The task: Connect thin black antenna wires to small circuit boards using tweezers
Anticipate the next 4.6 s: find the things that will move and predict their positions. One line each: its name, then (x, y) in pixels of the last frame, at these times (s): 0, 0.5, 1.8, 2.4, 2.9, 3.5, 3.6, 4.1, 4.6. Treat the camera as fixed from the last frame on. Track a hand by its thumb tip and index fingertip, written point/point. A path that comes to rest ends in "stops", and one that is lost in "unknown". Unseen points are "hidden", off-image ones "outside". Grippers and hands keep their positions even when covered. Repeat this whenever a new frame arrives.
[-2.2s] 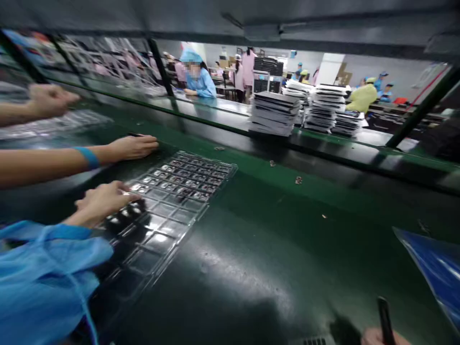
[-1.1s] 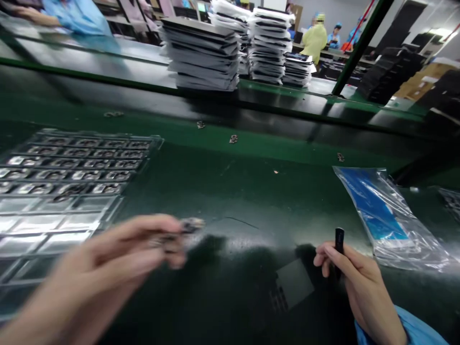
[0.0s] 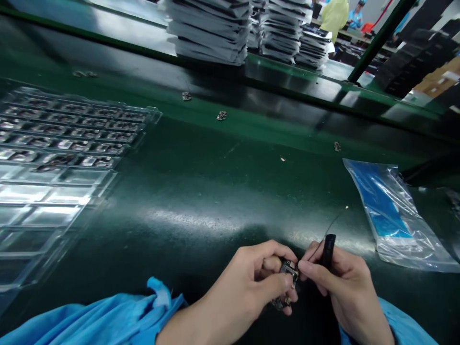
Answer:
black tweezers: (327, 259) (328, 266) (321, 269) (347, 263) (352, 282) (339, 274) (339, 274) (338, 267) (336, 265)
small circuit board with antenna wire: (286, 283) (287, 288) (290, 318) (280, 311) (269, 282) (269, 282) (269, 283) (273, 286) (273, 285)
left hand: (298, 278)/(301, 270) (298, 283)/(301, 277) (313, 300)/(291, 312) (292, 284)/(290, 300) (282, 255)/(282, 274) (282, 256)/(282, 275) (282, 257)/(282, 275) (282, 257)/(286, 277) (283, 257)/(288, 276)
right hand: (299, 262)/(304, 278) (297, 266)/(307, 288) (290, 273)/(306, 296) (329, 257)/(318, 270) (319, 283)/(313, 277) (308, 278)/(308, 272) (307, 276)/(308, 273) (319, 263)/(321, 263) (318, 263)/(317, 257)

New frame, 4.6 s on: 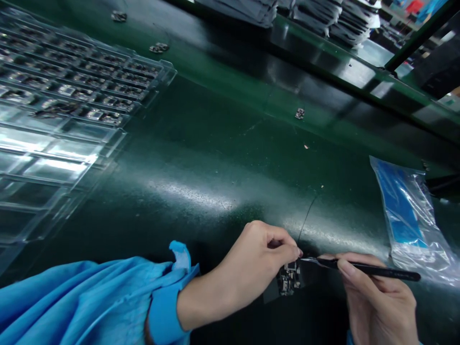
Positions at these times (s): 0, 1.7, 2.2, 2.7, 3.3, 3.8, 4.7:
black tweezers: (362, 268) hidden hidden (365, 279) (337, 266) (334, 270) (325, 263)
small circuit board with antenna wire: (290, 276) (290, 275) (291, 276) (294, 280) (308, 283) (308, 292) (306, 286)
left hand: (303, 250)/(305, 269) (302, 249)/(306, 264) (303, 249)/(307, 264) (304, 252)/(303, 274) (313, 265)/(314, 282) (312, 275)/(315, 295) (306, 269)/(304, 285)

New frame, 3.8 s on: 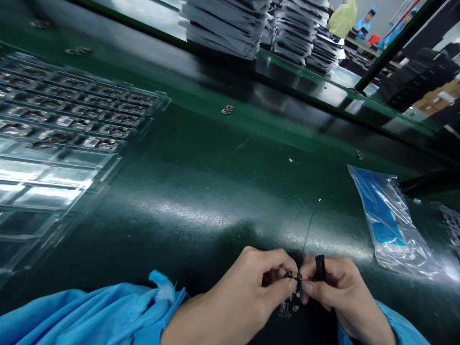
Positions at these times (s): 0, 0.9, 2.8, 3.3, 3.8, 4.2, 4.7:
black tweezers: (321, 273) (312, 268) hidden hidden hidden (354, 270) (330, 259)
small circuit board with antenna wire: (291, 292) (290, 288) (214, 84) stops
small circuit board with antenna wire: hidden hidden hidden hidden (220, 226) (279, 261) (291, 282)
left hand: (299, 280)/(303, 300) (294, 275)/(294, 292) outside outside (214, 233)/(214, 213) (287, 262)/(287, 249) (301, 277)/(304, 274)

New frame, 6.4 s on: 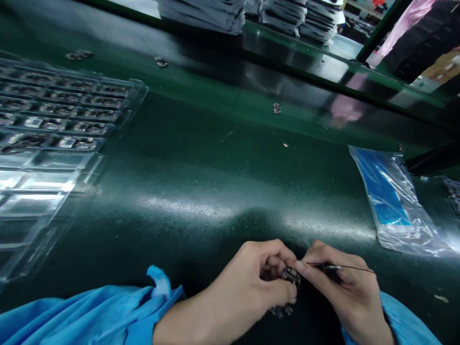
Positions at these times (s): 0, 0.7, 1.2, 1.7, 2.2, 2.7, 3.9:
black tweezers: (329, 271) (322, 269) (321, 268) (354, 264) (349, 271) (346, 272) (338, 257)
small circuit board with antenna wire: (287, 287) (279, 307) (282, 311) (270, 278) (269, 278) (269, 278) (272, 274)
left hand: (300, 294)/(303, 282) (295, 287)/(294, 294) (299, 285)/(295, 294) (285, 250)/(283, 263) (284, 249)/(278, 265) (283, 249)/(277, 266) (284, 243)/(282, 260)
right hand: (300, 262)/(305, 280) (291, 269)/(298, 293) (289, 264)/(296, 287) (336, 268)/(325, 261) (317, 270)/(312, 263) (316, 271)/(312, 267) (314, 256)/(313, 252)

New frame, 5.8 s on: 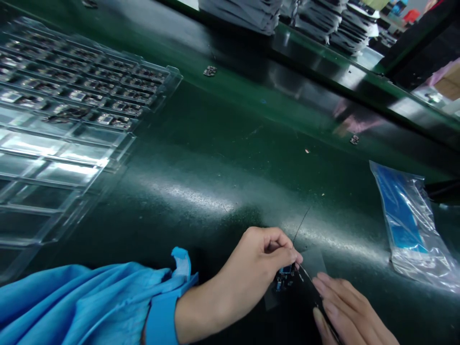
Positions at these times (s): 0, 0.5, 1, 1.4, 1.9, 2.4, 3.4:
black tweezers: hidden hidden (386, 303) (324, 267) (333, 270) (333, 272) (332, 265)
small circuit board with antenna wire: (286, 275) (286, 278) (287, 279) (292, 290) (306, 285) (307, 278) (306, 282)
left hand: (302, 250)/(300, 266) (301, 250)/(300, 266) (301, 251)/(300, 266) (309, 260)/(302, 275) (305, 282)/(307, 297) (303, 276)/(302, 292) (310, 278)/(306, 285)

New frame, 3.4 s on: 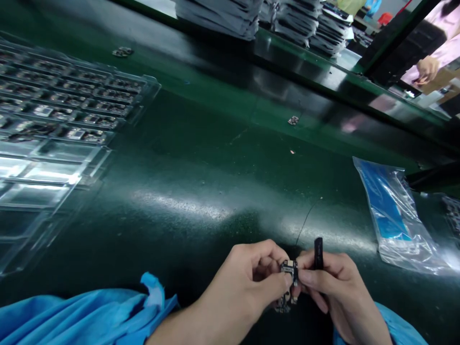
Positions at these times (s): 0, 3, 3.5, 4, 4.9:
black tweezers: (318, 263) hidden hidden (352, 248) (363, 261)
small circuit board with antenna wire: (287, 284) (168, 46) stops
small circuit board with antenna wire: hidden hidden hidden (294, 240) (302, 276)
left hand: (297, 278)/(294, 285) (57, 113)/(42, 115) (39, 108)/(31, 113) (297, 242)/(292, 239) (315, 269)/(308, 261)

